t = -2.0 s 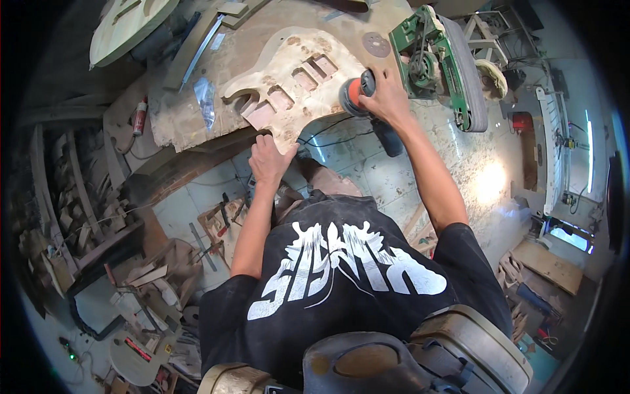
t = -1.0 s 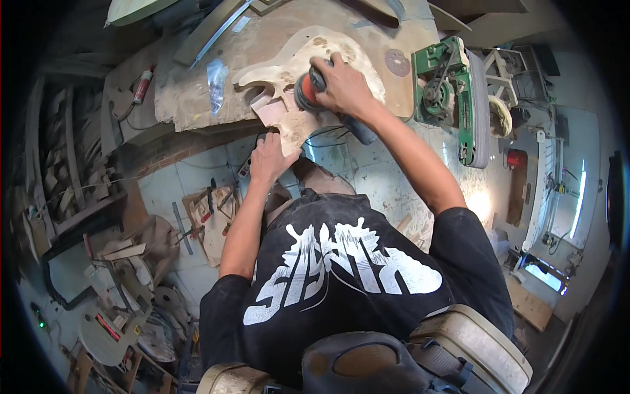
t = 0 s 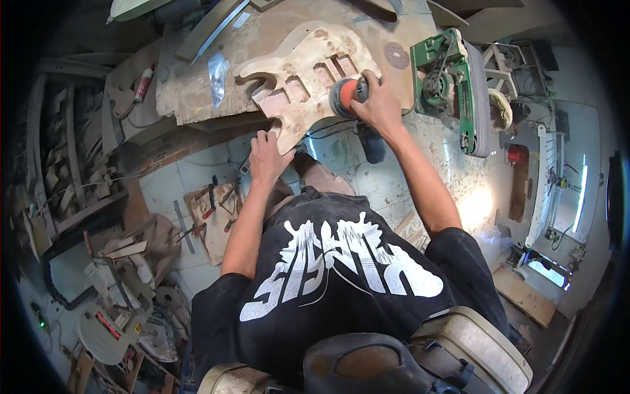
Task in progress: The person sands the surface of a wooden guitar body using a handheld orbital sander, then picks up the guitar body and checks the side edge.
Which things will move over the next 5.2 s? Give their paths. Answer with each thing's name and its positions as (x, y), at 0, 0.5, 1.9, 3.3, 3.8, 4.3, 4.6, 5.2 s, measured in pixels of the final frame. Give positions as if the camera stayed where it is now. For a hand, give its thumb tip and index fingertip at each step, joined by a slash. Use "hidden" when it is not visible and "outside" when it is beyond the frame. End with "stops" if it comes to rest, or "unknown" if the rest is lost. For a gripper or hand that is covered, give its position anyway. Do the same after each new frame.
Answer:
orange and black orbital sander: (350, 94) (326, 97) (336, 94) (311, 107) (325, 96) (316, 101) (307, 108) (391, 106)
left hand: (293, 150)/(273, 138) (283, 153)/(269, 143) (284, 152)/(269, 143) (284, 153)/(271, 141) (283, 152)/(272, 139) (282, 152)/(272, 140) (280, 153)/(270, 141) (279, 155)/(265, 148)
right hand: (354, 99)/(364, 73) (329, 110)/(331, 79) (339, 105)/(339, 75) (318, 114)/(315, 82) (334, 105)/(326, 75) (329, 115)/(309, 94) (327, 120)/(306, 100) (395, 111)/(405, 87)

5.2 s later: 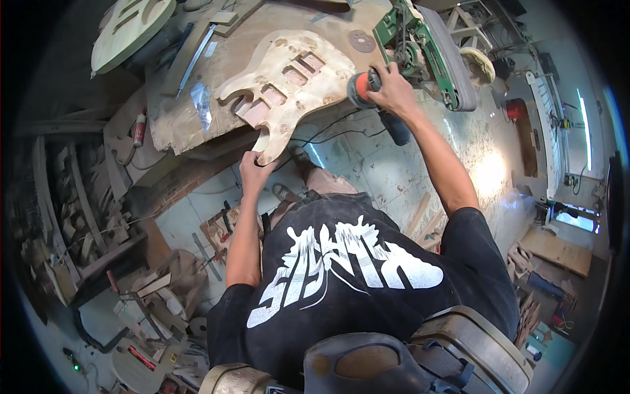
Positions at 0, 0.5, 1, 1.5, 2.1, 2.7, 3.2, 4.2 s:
orange and black orbital sander: (366, 87) (322, 115) (321, 115) (319, 111) (327, 116) (345, 100) (336, 101) (315, 97)
burl wood guitar body: (286, 86) (291, 91) (291, 91) (291, 91) (291, 91) (293, 93) (293, 97) (293, 99)
left hand: (275, 162)/(261, 159) (291, 167)/(278, 163) (291, 168)/(278, 164) (291, 168)/(277, 164) (290, 169)/(277, 165) (292, 171)/(280, 164) (306, 168)/(289, 166) (306, 167)/(290, 168)
right hand: (371, 91)/(373, 65) (332, 124)/(326, 96) (330, 126)/(324, 97) (327, 122)/(322, 95) (335, 121)/(330, 95) (350, 107)/(351, 82) (343, 111)/(342, 85) (325, 101)/(318, 76)

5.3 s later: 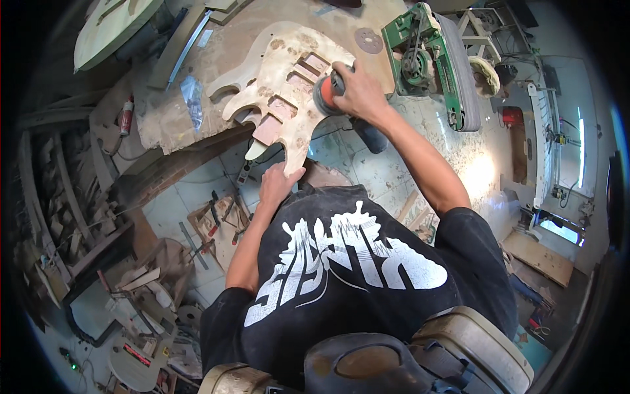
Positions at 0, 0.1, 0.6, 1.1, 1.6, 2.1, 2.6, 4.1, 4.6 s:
orange and black orbital sander: (331, 92) (318, 102) (312, 104) (271, 74) (389, 112) (390, 157) (398, 166) (309, 104) (319, 64)
burl wood guitar body: (292, 96) (291, 95) (290, 93) (290, 95) (293, 94) (299, 84) (316, 73) (298, 75) (292, 75)
left hand: (303, 170)/(288, 169) (302, 170)/(288, 169) (304, 169)/(288, 168) (303, 170)/(287, 169) (302, 169)/(287, 169) (330, 151)/(308, 153) (305, 106)/(296, 101) (244, 77)/(216, 66) (247, 74)/(219, 63)
right hand: (335, 97)/(331, 68) (328, 106)/(322, 76) (323, 109)/(308, 81) (282, 76)/(266, 53) (391, 124)/(395, 93) (393, 166)/(412, 139) (399, 174)/(419, 151) (320, 114)/(305, 84) (327, 66)/(324, 37)

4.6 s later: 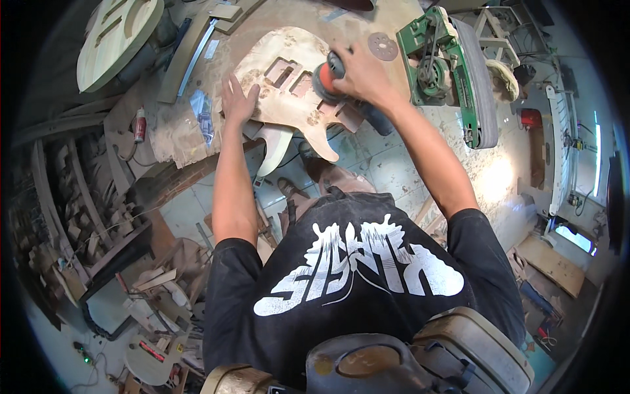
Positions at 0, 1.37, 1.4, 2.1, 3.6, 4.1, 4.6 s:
orange and black orbital sander: (330, 77) (305, 115) (301, 115) (290, 93) (264, 98) (248, 95) (259, 91)
left hand: (257, 85)/(229, 73) (253, 84)/(233, 70) (253, 83)/(233, 69) (255, 85)/(236, 71) (212, 126)/(212, 119) (242, 221)/(240, 215) (258, 241)/(255, 237)
right hand: (338, 79)/(333, 48) (318, 126)/(301, 95) (314, 124)/(296, 94) (303, 97)/(287, 66) (280, 104)/(255, 81) (258, 100)/(235, 86) (262, 98)/(239, 78)

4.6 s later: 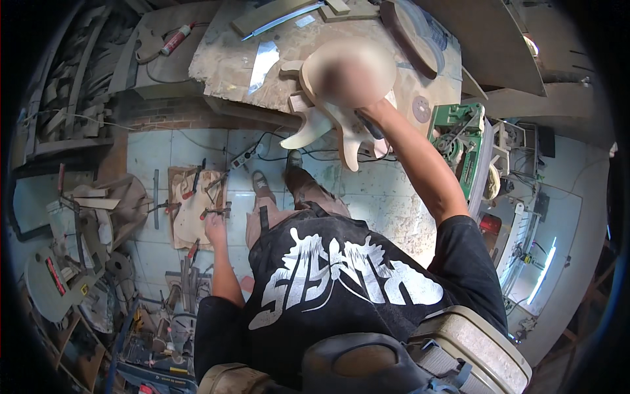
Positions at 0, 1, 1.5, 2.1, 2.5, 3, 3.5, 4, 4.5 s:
orange and black orbital sander: (335, 79) (317, 63) (324, 59) (357, 163) (391, 152) (400, 224) (402, 212) (395, 180) (378, 152)
left hand: (217, 216)/(214, 211) (224, 225)/(219, 221) (223, 228)/(218, 225) (211, 198)/(206, 193) (257, 132)/(253, 124) (311, 110)/(342, 93) (321, 139)/(329, 108) (327, 78)/(319, 59) (325, 70)/(317, 48)
right hand: (331, 86)/(329, 58) (315, 63)/(313, 36) (324, 61)/(324, 34) (361, 178)/(361, 148) (389, 167)/(404, 140) (398, 231)/(424, 221) (398, 220)/(421, 210) (389, 188)/(413, 177) (370, 163)/(394, 150)

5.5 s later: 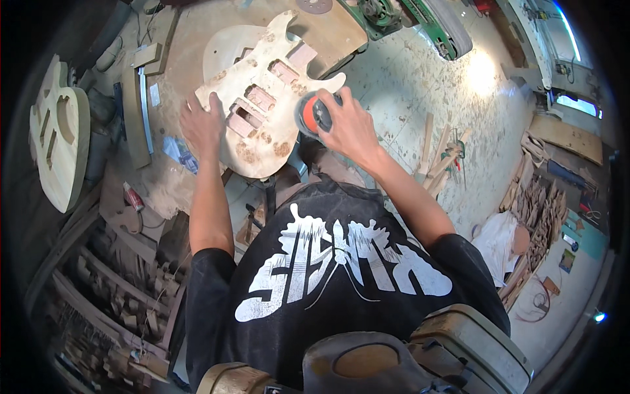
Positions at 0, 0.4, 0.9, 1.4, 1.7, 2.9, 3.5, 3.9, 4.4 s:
orange and black orbital sander: (315, 113) (307, 112) (347, 88) (338, 102) (349, 93) (319, 98) (306, 76) (304, 66) (356, 84)
right hand: (325, 130)/(321, 97) (319, 127)/(313, 93) (349, 98)/(357, 67) (343, 113)/(351, 84) (351, 102)/(362, 73) (328, 107)/(329, 73) (315, 83)/(310, 49) (314, 73)/(310, 40) (358, 93)/(368, 63)

